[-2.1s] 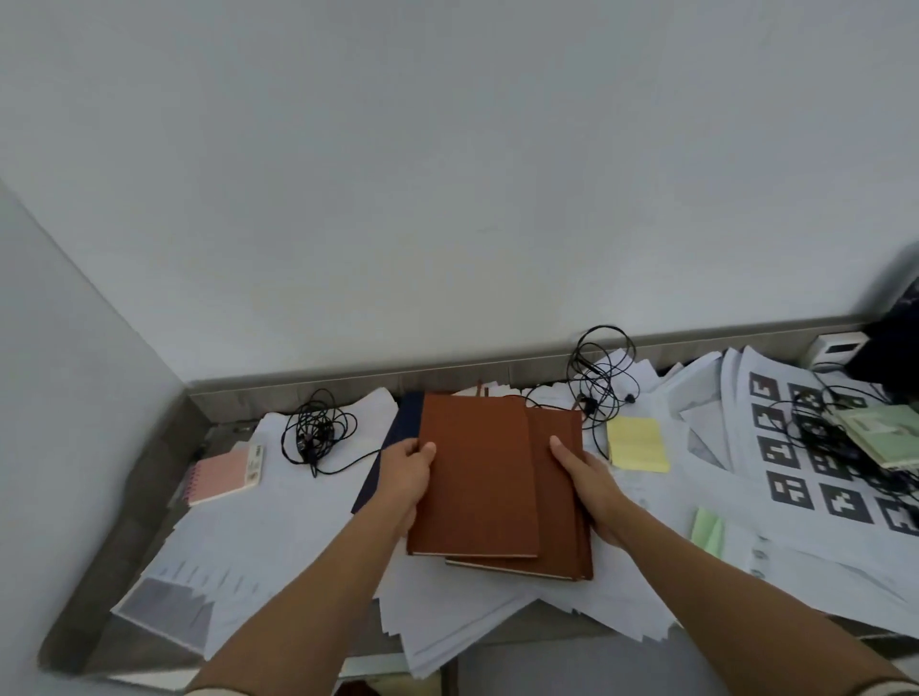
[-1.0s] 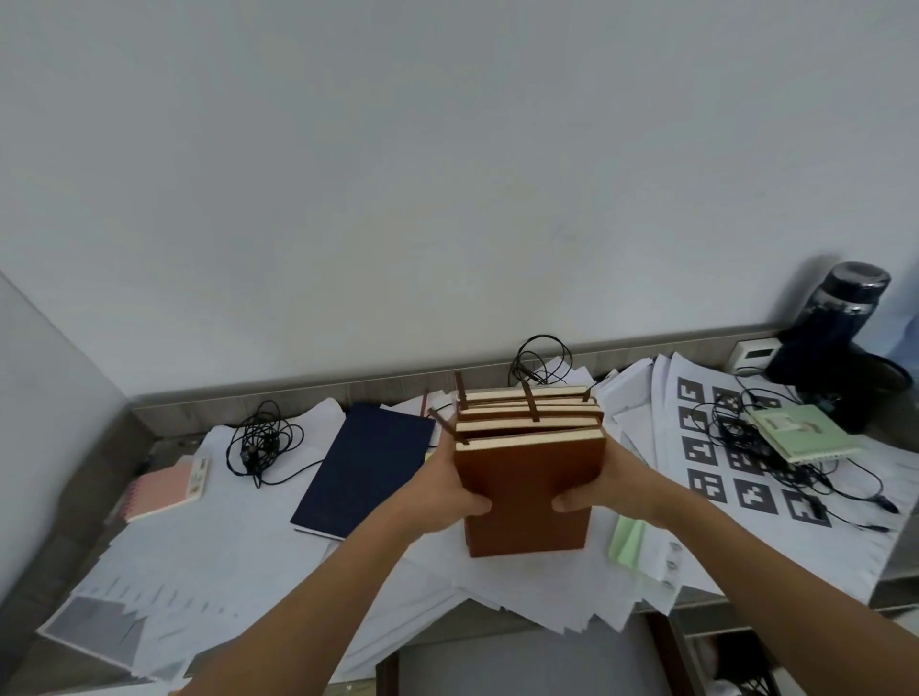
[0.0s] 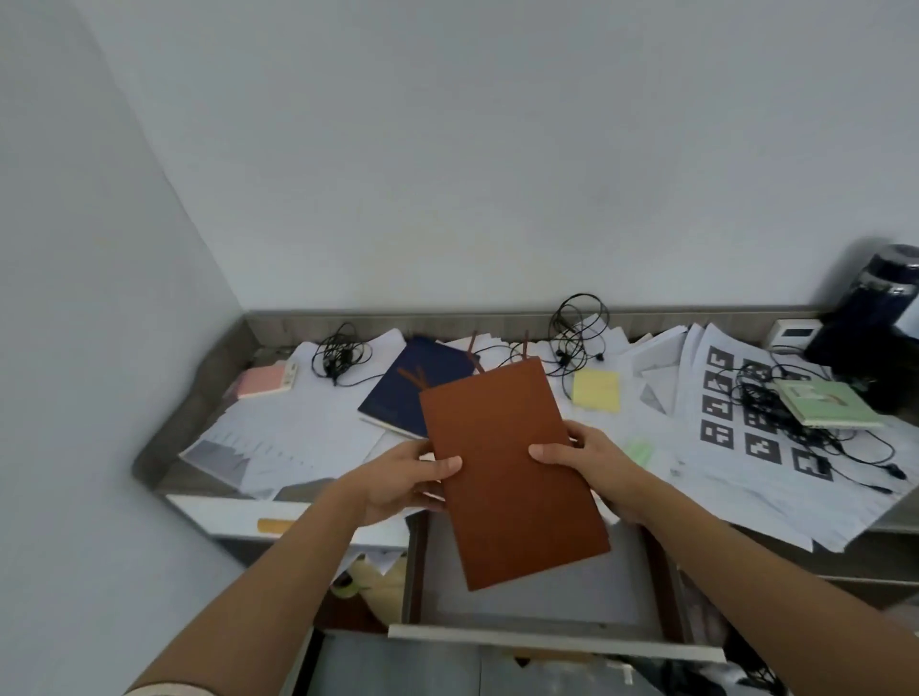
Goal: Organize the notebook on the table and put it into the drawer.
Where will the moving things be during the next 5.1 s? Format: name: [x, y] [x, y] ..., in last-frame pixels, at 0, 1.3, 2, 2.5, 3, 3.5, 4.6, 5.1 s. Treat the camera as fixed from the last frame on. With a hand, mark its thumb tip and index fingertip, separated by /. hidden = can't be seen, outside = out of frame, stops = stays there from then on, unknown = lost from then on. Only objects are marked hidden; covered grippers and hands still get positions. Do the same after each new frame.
stack of brown notebooks: [513, 472] [482, 566] [457, 555] stops
navy blue notebook: [408, 385] [408, 385] [408, 385] [408, 385] [421, 386] [436, 380] [567, 532] [526, 615]
left hand: [465, 464]/[465, 453] [408, 625]/[404, 638] [393, 612]/[389, 628] [357, 463]/[354, 468] [360, 403]/[353, 401] [381, 369]/[381, 396] [425, 586]/[426, 581] [388, 619]/[396, 628]
right hand: [525, 453]/[531, 430] [505, 547]/[501, 547] [494, 568]/[519, 571] [462, 453]/[474, 443] [432, 397]/[439, 407] [453, 382]/[450, 378] [601, 533]/[589, 515] [554, 588]/[533, 578]

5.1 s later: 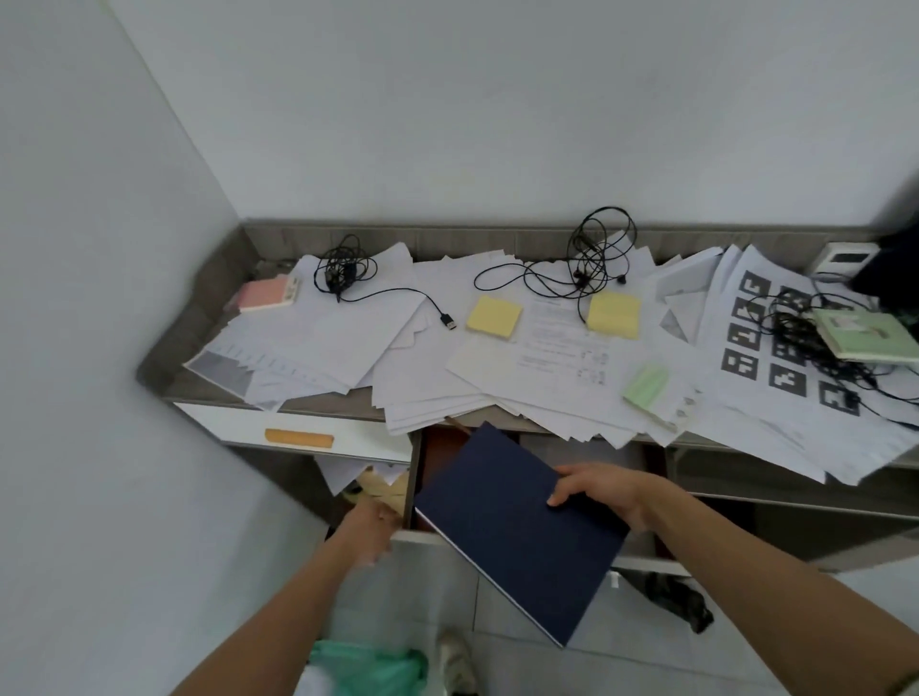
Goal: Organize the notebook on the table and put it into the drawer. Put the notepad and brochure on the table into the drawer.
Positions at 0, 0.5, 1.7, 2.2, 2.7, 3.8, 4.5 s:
navy blue notebook: [521, 528] [506, 484] [474, 493] stops
yellow sticky note pad: [494, 317] [494, 317] [494, 317] [510, 313] [523, 296] [548, 357] [549, 357]
yellow sticky note pad: [613, 313] [613, 313] [613, 313] [607, 313] [619, 315] [628, 342] [622, 335]
left hand: [388, 526]/[395, 534] [390, 524]/[397, 532] [487, 328]/[482, 319] [520, 315]/[495, 297] [524, 282]/[512, 269] [532, 347]/[533, 340] [533, 347]/[534, 340]
right hand: [551, 507]/[530, 496] [518, 471]/[522, 463] [609, 363]/[613, 360] [604, 319]/[619, 291] [617, 303]/[629, 305] [638, 349]/[641, 318] [624, 347]/[636, 318]

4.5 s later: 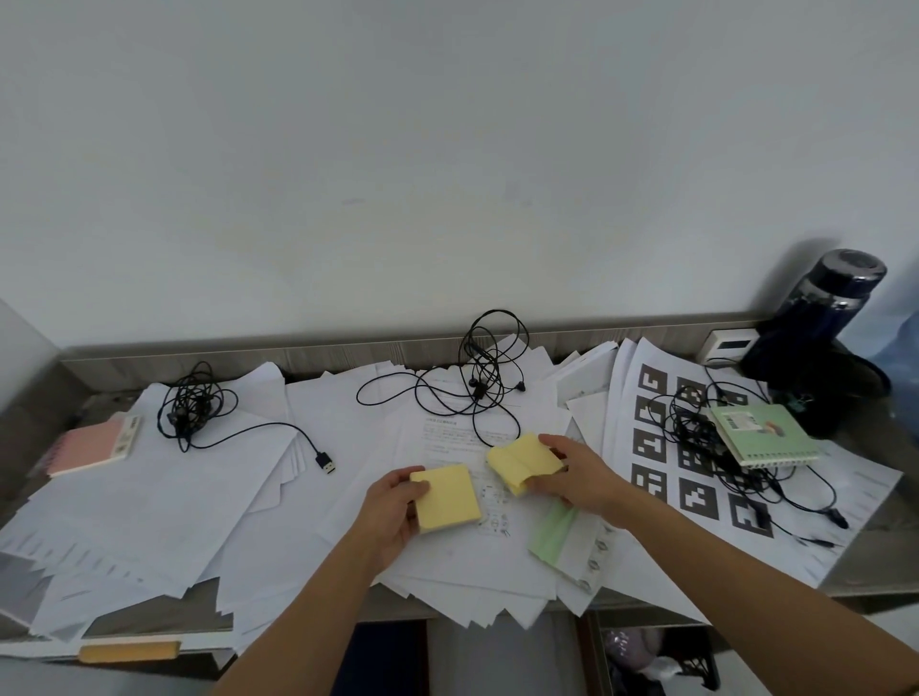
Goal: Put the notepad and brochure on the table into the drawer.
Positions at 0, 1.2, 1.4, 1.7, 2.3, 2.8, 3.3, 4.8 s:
yellow sticky note pad: [445, 497] [452, 507] [447, 505] [446, 508] [444, 512] [445, 512] [457, 521] hidden
yellow sticky note pad: [523, 462] [451, 495] [445, 495] [445, 497] [443, 501] [444, 502] [455, 510] hidden
green sticky pad with patterned white backing: [572, 542] [572, 542] [572, 542] [572, 542] [561, 541] [560, 552] [505, 489] [636, 493]
left hand: [425, 488]/[428, 475] [435, 489]/[431, 471] [427, 485]/[430, 464] [426, 486]/[435, 464] [426, 492]/[430, 470] [426, 492]/[430, 469] [429, 491]/[445, 474] [613, 461]/[619, 460]
right hand: [525, 483]/[536, 437] [507, 465]/[504, 450] [550, 507]/[563, 471] [562, 554]/[564, 482] [592, 544]/[563, 506] [532, 552]/[556, 507] [522, 462]/[521, 480] [761, 447]/[744, 409]

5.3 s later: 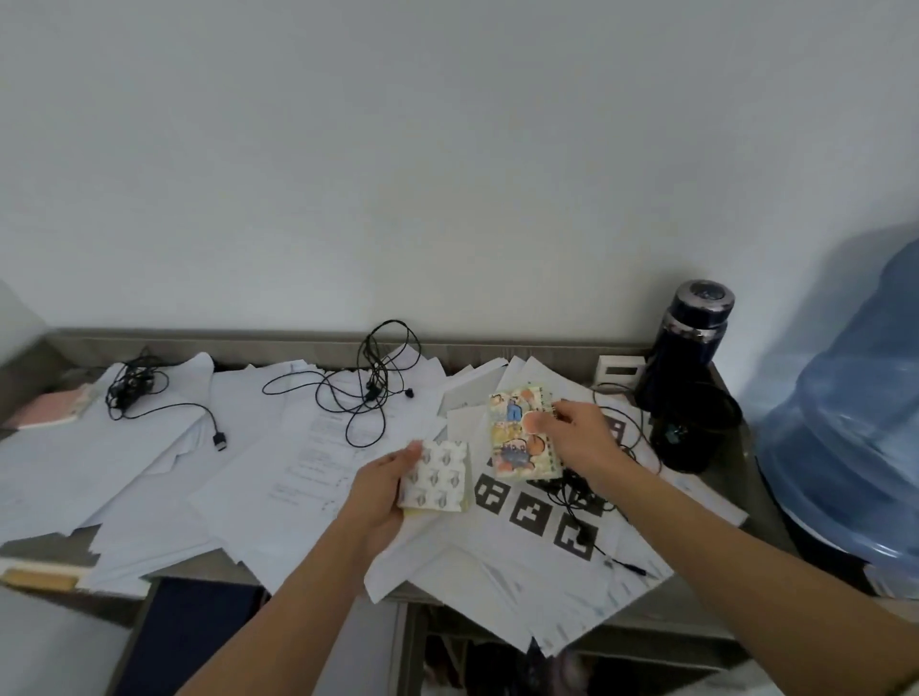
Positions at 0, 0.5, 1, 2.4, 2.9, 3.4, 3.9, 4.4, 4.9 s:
green sticky pad with patterned white backing: [434, 475] [261, 530] outside outside outside hidden hidden hidden hidden
green spiral notepad: [523, 433] [302, 523] [4, 623] outside outside outside outside [81, 663] outside
pink spiral notepad: [50, 408] [50, 408] [50, 408] [23, 395] outside outside outside [97, 599] [273, 649]
left hand: [423, 452]/[432, 456] [249, 502]/[280, 506] outside/[5, 594] outside outside outside outside [137, 577]/[154, 592] [283, 633]/[299, 638]
right hand: [529, 417]/[527, 416] [330, 493]/[318, 506] [87, 576]/[81, 588] [47, 403]/[63, 390] [20, 424]/[29, 419] [1, 494]/[17, 493] [100, 475]/[105, 474] [271, 537]/[270, 533] [389, 657]/[388, 643]

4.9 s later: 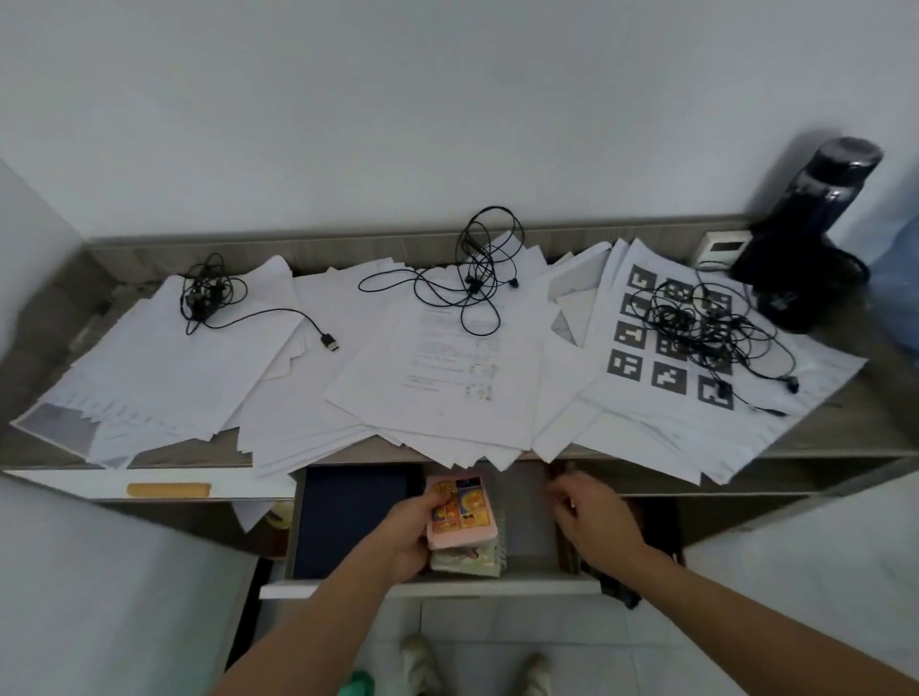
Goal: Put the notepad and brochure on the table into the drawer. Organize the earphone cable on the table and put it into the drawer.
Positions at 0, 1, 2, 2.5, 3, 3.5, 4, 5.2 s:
pink spiral notepad: [459, 511] [532, 528] stops
coiled black cable with USB plug: [210, 291] [210, 291] [210, 291] [210, 291] [230, 269] [293, 289] [416, 459] [465, 537]
left hand: [453, 502]/[463, 506] [508, 531]/[519, 536] [227, 383]/[229, 378] [241, 309]/[199, 268] [226, 278]/[219, 268] [283, 280]/[280, 273] [413, 474]/[412, 465] [378, 390]/[376, 382]
right hand: [555, 509]/[548, 500] [590, 541]/[562, 541] [375, 361]/[374, 340] [360, 352]/[378, 336] [359, 349]/[379, 332] [443, 342]/[444, 331] [521, 398]/[517, 376] [500, 355]/[502, 328]

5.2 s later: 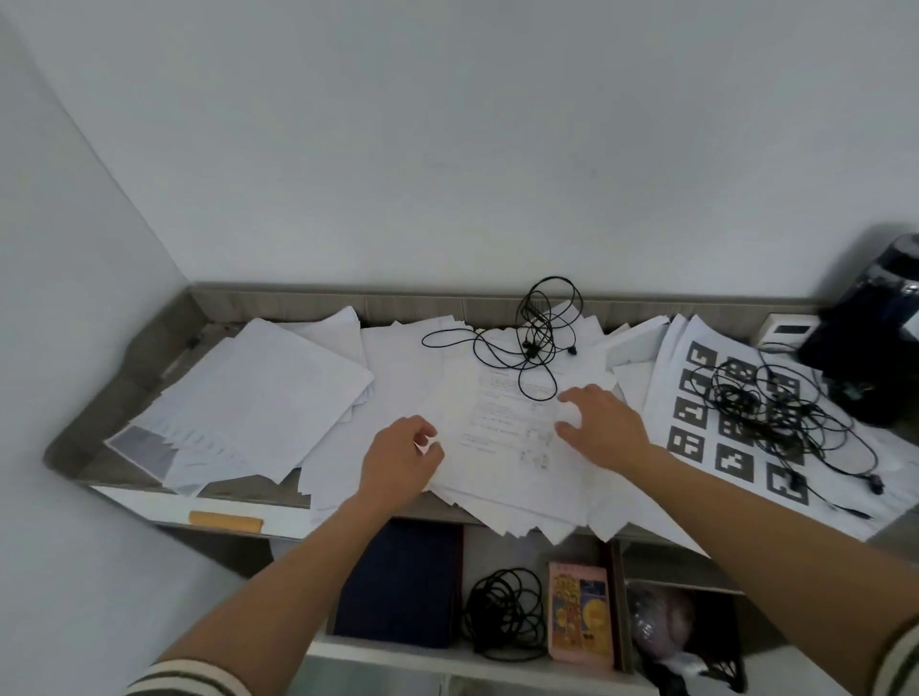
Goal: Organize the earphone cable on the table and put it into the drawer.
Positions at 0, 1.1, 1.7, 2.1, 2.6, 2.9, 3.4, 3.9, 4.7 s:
loosely looped black earphone cable: [536, 336] [526, 325] [499, 459] [490, 543] [480, 512] [467, 528] [500, 565] [524, 566] [524, 566]
tangled black earphone cable: [770, 410] [770, 410] [770, 410] [770, 410] [770, 410] [770, 410] [770, 410] [770, 410] [683, 348]
left hand: [437, 444]/[435, 436] [411, 406]/[398, 399] [399, 535]/[399, 523] [377, 623]/[371, 626] [382, 614]/[377, 610] [381, 583]/[371, 574] [425, 569]/[430, 552] [497, 565]/[501, 569] [514, 611]/[512, 595]
right hand: [557, 420]/[559, 393] [523, 317]/[520, 313] [487, 406]/[477, 401] [484, 574]/[474, 547] [469, 508]/[479, 466] [472, 563]/[458, 539] [516, 562]/[515, 538] [653, 505]/[649, 490] [733, 329]/[730, 343]

